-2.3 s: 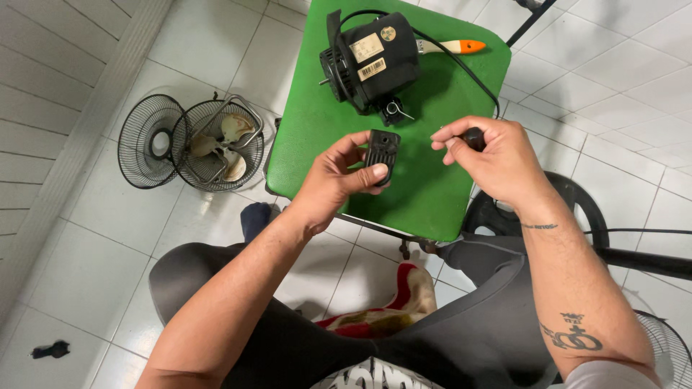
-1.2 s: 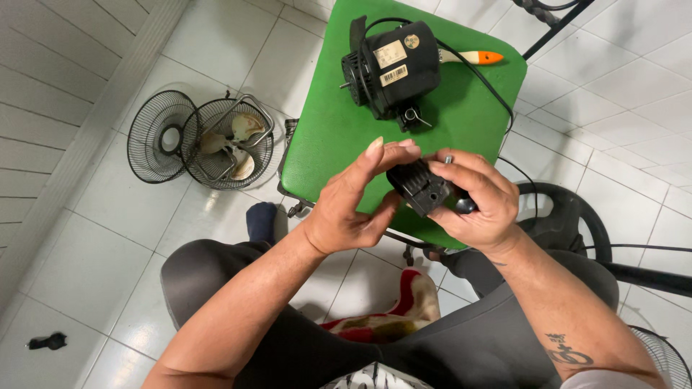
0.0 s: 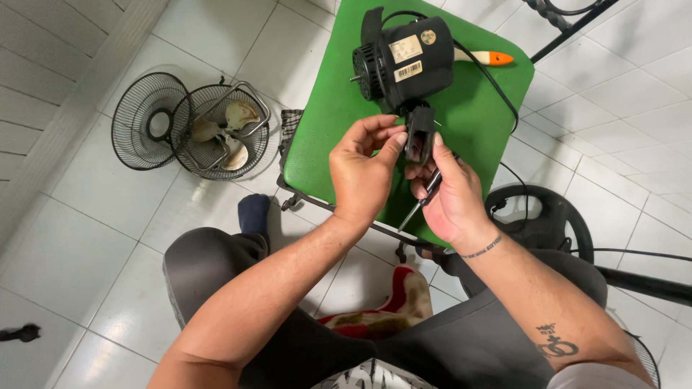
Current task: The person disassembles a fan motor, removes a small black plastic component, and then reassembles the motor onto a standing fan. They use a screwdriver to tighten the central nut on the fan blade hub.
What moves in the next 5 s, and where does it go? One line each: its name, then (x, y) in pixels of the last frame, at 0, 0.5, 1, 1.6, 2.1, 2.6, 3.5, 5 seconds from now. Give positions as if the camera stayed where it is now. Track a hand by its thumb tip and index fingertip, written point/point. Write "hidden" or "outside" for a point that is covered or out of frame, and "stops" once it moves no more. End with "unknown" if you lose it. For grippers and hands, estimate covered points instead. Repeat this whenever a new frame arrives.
small black plastic bracket: (419, 134) (419, 131) (420, 135) (419, 141) (414, 143) (409, 145) (414, 158) (412, 162)
black-handled screwdriver: (426, 194) (425, 187) (430, 189) (458, 184) (461, 179) (458, 114) (557, 134) (504, 178)
left hand: (402, 135)/(394, 120) (398, 139)/(397, 124) (396, 145)/(394, 130) (385, 148)/(387, 132) (401, 156)/(404, 121) (405, 164)/(397, 128) (407, 175)/(404, 138) (408, 178)/(399, 145)
right hand: (443, 139)/(419, 145) (442, 131)/(416, 142) (443, 134)/(412, 142) (437, 135)/(435, 149) (436, 131)/(424, 144) (438, 110)/(445, 109) (620, 111)/(592, 109) (541, 193)/(538, 168)

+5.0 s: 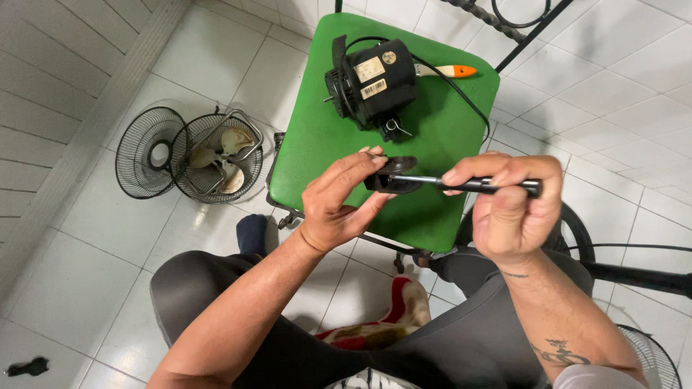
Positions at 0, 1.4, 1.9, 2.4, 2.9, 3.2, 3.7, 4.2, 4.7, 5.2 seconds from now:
small black plastic bracket: (393, 176) (348, 136) (386, 159) (405, 164) (398, 161) stops
black-handled screwdriver: (470, 185) (514, 158) (475, 139) (444, 159) (431, 143) (431, 143) (432, 134) (413, 131) (410, 144) (403, 130)
left hand: (391, 192)/(379, 161) (352, 156)/(333, 128) (383, 175)/(376, 145) (395, 176)/(401, 150) (382, 170)/(382, 149) (350, 188)/(349, 173) (348, 182)/(342, 160) (376, 173)/(363, 135) (380, 163)/(364, 123) (366, 163)/(348, 124)
right hand: (509, 198)/(507, 175) (558, 114)/(536, 127) (455, 132)/(453, 135) (442, 106)/(438, 111) (452, 105)/(443, 80) (469, 107)/(455, 86) (424, 150)/(427, 127) (409, 156)/(419, 126) (402, 160)/(421, 120) (402, 147)/(422, 114)

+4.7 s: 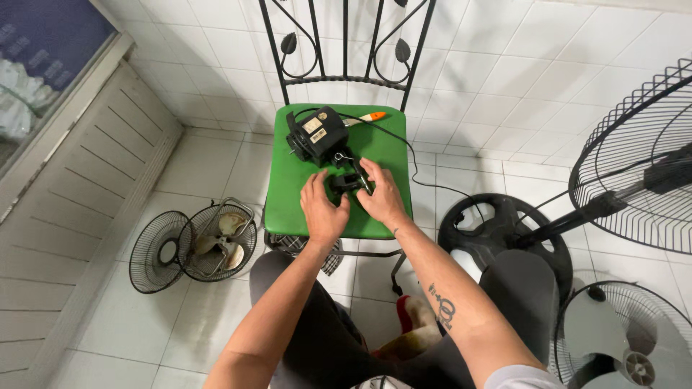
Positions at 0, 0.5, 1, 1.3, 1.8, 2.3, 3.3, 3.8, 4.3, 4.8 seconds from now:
black-handled screwdriver: (360, 175) (353, 168) (353, 168) (353, 168) (353, 168) (353, 168) (551, 196) outside outside outside
black standing fan: (600, 207) (600, 207) (600, 207) (600, 207) (600, 207) (600, 207) (600, 207) (600, 207) (600, 207) (650, 177)
left hand: (345, 196)/(323, 170) (335, 200)/(312, 174) (427, 196)/(427, 171) (582, 220)/(606, 199) (593, 174)/(611, 142) (352, 200)/(350, 183) (468, 211)/(473, 196) outside outside (626, 107)/(626, 59)
right hand: (362, 190)/(363, 158) (359, 183)/(364, 155) (484, 204)/(490, 195) outside outside (374, 182)/(378, 173) (535, 197)/(579, 184) outside outside outside

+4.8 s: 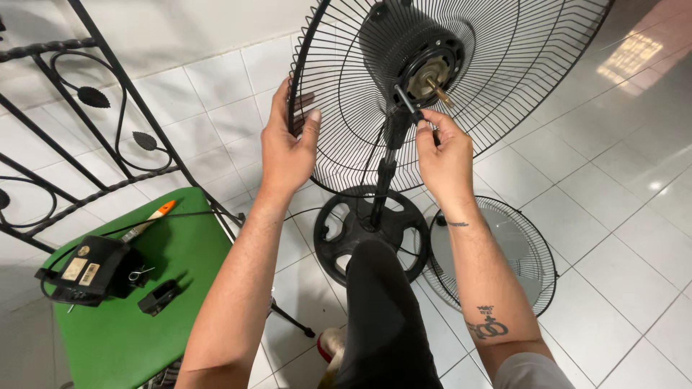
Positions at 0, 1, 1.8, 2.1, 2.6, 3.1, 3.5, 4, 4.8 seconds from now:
black-handled screwdriver: (416, 115) (460, 170) (415, 171) (404, 171) (440, 164) (498, 143) (520, 161) (562, 157) hidden
black standing fan: (397, 124) (422, 154) (415, 145) (405, 144) (413, 167) (446, 180) (458, 191) (457, 227) (510, 241)
left hand: (317, 110)/(289, 74) (359, 203)/(345, 170) (371, 161)/(372, 132) (359, 161)/(359, 138) (383, 187)/(374, 162) (455, 205)/(439, 164) (421, 205)/(420, 193) (407, 242)/(410, 226) (435, 228)/(443, 212)
right hand: (421, 125)/(420, 115) (469, 171)/(451, 174) (420, 167)/(411, 172) (402, 166)/(399, 171) (436, 174)/(434, 172) (489, 146)/(487, 132) (516, 162)/(513, 143) (562, 145)/(555, 135) (454, 278)/(463, 278)

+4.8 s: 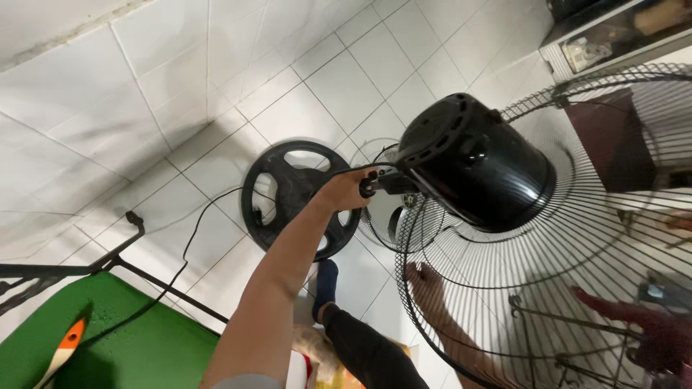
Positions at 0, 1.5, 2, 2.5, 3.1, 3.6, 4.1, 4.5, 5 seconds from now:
black standing fan: (443, 189) (402, 163) (405, 159) (454, 156) (442, 142) (458, 137) (469, 137) (471, 146) (495, 54)
left hand: (368, 198)/(374, 173) (366, 166)/(357, 157) (361, 177)/(344, 163) (360, 185)/(345, 173) (358, 192)/(352, 172) (356, 182)/(354, 170) (359, 189)/(361, 178) (356, 191)/(357, 168) (369, 136)/(361, 113)
right hand: (395, 256)/(403, 250) (371, 159)/(391, 153) (369, 154)/(399, 153) (410, 151)/(445, 161) (404, 141)/(411, 141) (405, 134)/(406, 134) (415, 137)/(426, 132) (412, 145)/(433, 133) (443, 178)/(451, 163)

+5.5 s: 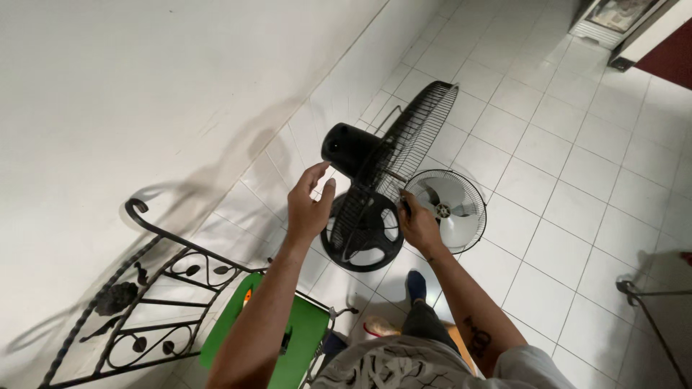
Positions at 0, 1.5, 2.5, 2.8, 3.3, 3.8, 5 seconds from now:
black-handled screwdriver: (405, 205) (363, 205) (357, 211) (360, 212) (360, 213) (358, 212) (364, 220)
left hand: (331, 182)/(327, 164) (351, 198)/(348, 194) (345, 198)/(342, 193) (346, 197)/(343, 193) (346, 198)/(343, 194) (349, 200)/(345, 193) (344, 190)/(351, 192)
right hand: (397, 207)/(399, 191) (367, 208)/(356, 199) (363, 206)/(351, 201) (365, 207)/(352, 202) (366, 208)/(354, 206) (364, 205)/(358, 210) (382, 222)/(367, 234)

